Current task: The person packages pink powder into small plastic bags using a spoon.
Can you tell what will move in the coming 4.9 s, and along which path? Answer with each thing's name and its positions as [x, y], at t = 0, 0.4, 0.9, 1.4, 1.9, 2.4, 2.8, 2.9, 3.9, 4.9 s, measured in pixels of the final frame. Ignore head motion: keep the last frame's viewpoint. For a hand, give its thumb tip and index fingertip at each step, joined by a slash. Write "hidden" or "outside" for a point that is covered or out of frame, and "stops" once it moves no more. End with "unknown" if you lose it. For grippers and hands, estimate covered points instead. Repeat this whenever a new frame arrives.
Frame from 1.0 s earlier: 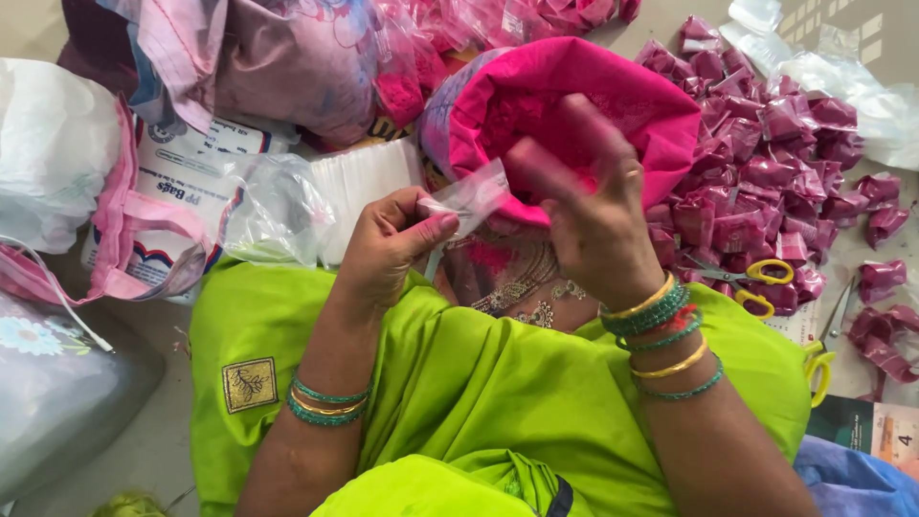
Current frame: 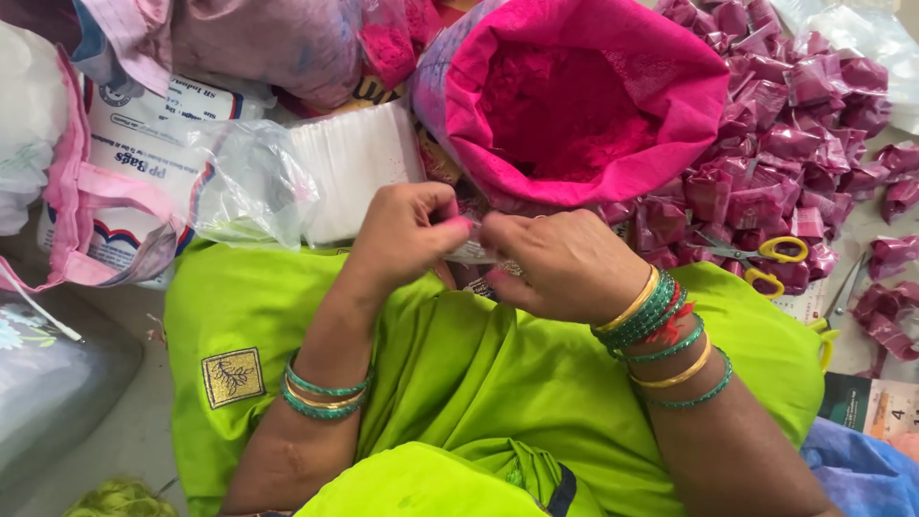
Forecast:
small clear plastic bag: [471, 244] [488, 270] [492, 254] [424, 191] [417, 162] [433, 163] [437, 166] [438, 165] [441, 164] [447, 187]
metal spoon: hidden hidden hidden hidden hidden hidden [558, 139] [564, 132] [540, 119] [572, 106]
left hand: [465, 220]/[452, 234] [494, 245]/[478, 242] [502, 282]/[532, 194] [460, 228]/[441, 128] [454, 189]/[405, 91] [465, 189]/[424, 105] [468, 192]/[427, 109] [469, 192]/[418, 110] [482, 191]/[415, 102] [465, 205]/[411, 122]
right hand: [498, 284]/[491, 250] [492, 294]/[507, 268] [523, 278]/[499, 267] [522, 150]/[513, 129] [555, 124]/[571, 111] [554, 130]/[572, 136] [579, 129]/[591, 133] [590, 125]/[602, 127] [619, 94]/[639, 101] [614, 89]/[626, 101]

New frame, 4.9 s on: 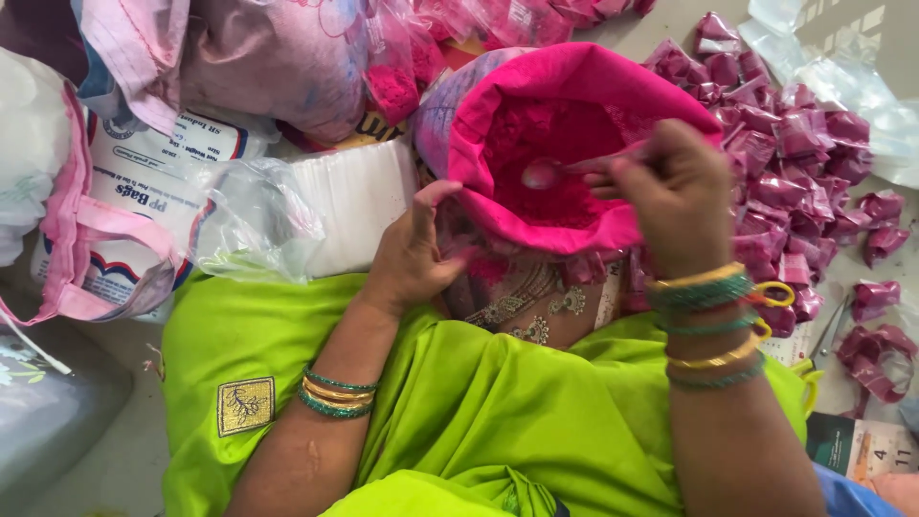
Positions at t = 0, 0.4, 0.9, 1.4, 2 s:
small clear plastic bag: [458, 234] [457, 252] [447, 258] [438, 248] [445, 245]
metal spoon: [579, 168] [571, 167] [563, 166] [582, 156] [557, 175]
left hand: [473, 248]/[428, 176] [462, 262]/[469, 228] [456, 240]/[448, 228] [417, 236]/[430, 222] [432, 224]/[422, 220]
right hand: [618, 155]/[629, 167] [558, 175]/[575, 172] [601, 153]/[614, 156] [647, 147]/[658, 153] [620, 164]/[629, 169]

